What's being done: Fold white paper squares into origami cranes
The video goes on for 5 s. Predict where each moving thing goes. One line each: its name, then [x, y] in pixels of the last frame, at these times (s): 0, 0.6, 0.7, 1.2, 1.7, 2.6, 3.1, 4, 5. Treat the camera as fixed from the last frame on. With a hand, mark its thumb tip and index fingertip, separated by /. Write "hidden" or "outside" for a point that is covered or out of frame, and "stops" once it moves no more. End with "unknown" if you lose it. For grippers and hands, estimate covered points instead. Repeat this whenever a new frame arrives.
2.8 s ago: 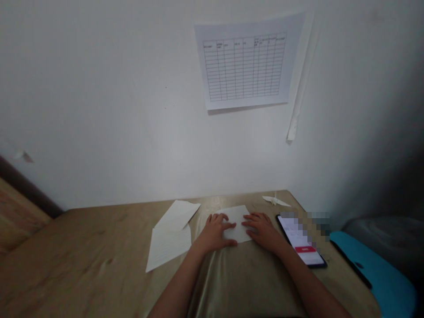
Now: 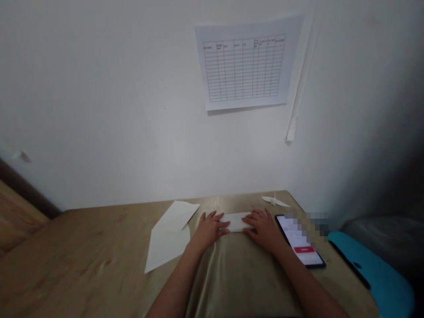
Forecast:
right hand: [246, 230]/[242, 220] [246, 227]/[240, 218] [245, 228]/[240, 219] [246, 228]/[242, 221] [246, 225]/[241, 217] [246, 224]/[242, 216] [251, 217]/[254, 217] [252, 224]/[251, 212] [246, 230]/[242, 221]

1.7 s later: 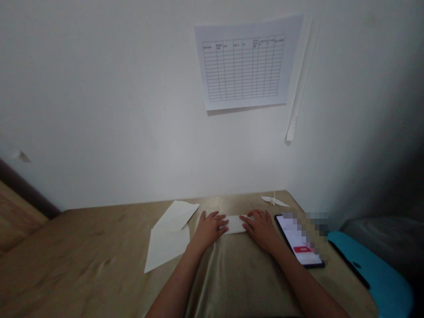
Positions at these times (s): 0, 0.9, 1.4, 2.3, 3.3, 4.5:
right hand: [245, 225]/[240, 217] [245, 224]/[242, 216] [250, 217]/[253, 217] [252, 224]/[250, 212] [245, 230]/[241, 221] [245, 229]/[240, 220]

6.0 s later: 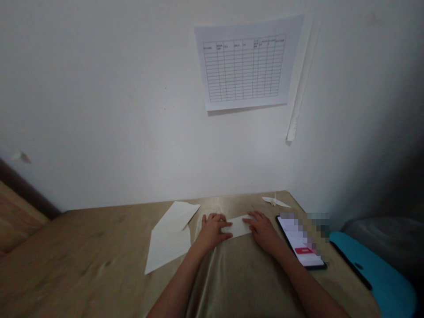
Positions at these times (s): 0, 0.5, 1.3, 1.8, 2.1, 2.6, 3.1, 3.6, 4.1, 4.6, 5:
left hand: [232, 236]/[233, 225] [235, 236]/[235, 224] [238, 234]/[235, 220] [237, 233]/[235, 220] [237, 234]/[234, 219] [243, 233]/[235, 220] [242, 233]/[233, 220] [228, 241]/[227, 221] [227, 241]/[222, 216] [229, 241]/[229, 223] unknown
right hand: [254, 227]/[244, 220] [252, 227]/[243, 222] [244, 231]/[243, 217] [244, 230]/[241, 216] [244, 229]/[242, 216] [245, 230]/[242, 216] [246, 230]/[243, 216] [246, 230]/[243, 217] [246, 230]/[245, 216] [246, 231]/[245, 216] [254, 228]/[250, 214]

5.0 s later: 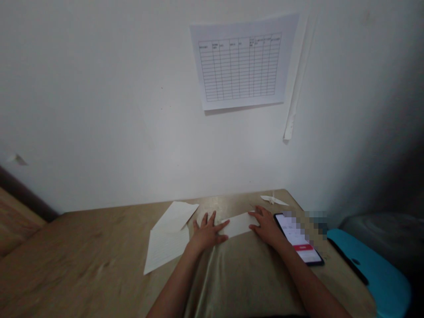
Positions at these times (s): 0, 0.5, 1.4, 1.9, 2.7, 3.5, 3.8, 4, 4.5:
white paper square: [238, 225] [239, 224] [240, 224] [239, 227] [233, 230] stops
right hand: [253, 226]/[249, 213] [263, 226]/[251, 217] [255, 227]/[250, 215] [254, 219]/[251, 212] [249, 223]/[247, 222] [244, 232]/[242, 232] [243, 226]/[242, 226] [243, 223]/[241, 222] [244, 218]/[240, 213]

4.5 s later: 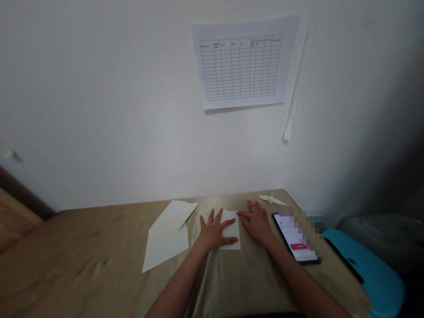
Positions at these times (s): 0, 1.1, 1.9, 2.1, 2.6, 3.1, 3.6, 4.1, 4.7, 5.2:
right hand: [242, 218]/[239, 212] [239, 229]/[238, 230] [240, 249]/[241, 245] [241, 254]/[241, 249] [241, 242]/[242, 242] [239, 227]/[240, 227] [240, 217]/[239, 216] [242, 215]/[239, 210] [239, 225]/[239, 225] [239, 237]/[240, 235]

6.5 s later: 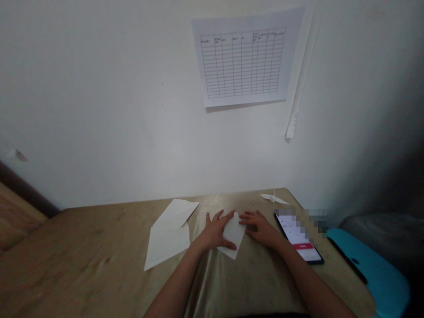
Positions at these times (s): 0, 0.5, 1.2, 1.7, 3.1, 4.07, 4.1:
white paper square: [233, 234] [234, 219] [235, 219] [235, 223] [234, 226] stops
left hand: [237, 250]/[234, 212] [236, 243]/[234, 218] [230, 228]/[232, 221] [232, 229]/[234, 225] [233, 239]/[234, 223] [238, 240]/[233, 223] [237, 240]/[233, 223]
right hand: [248, 232]/[239, 223] [249, 225]/[245, 216] [248, 231]/[241, 224] [247, 228]/[242, 229] [244, 222]/[242, 222] stops

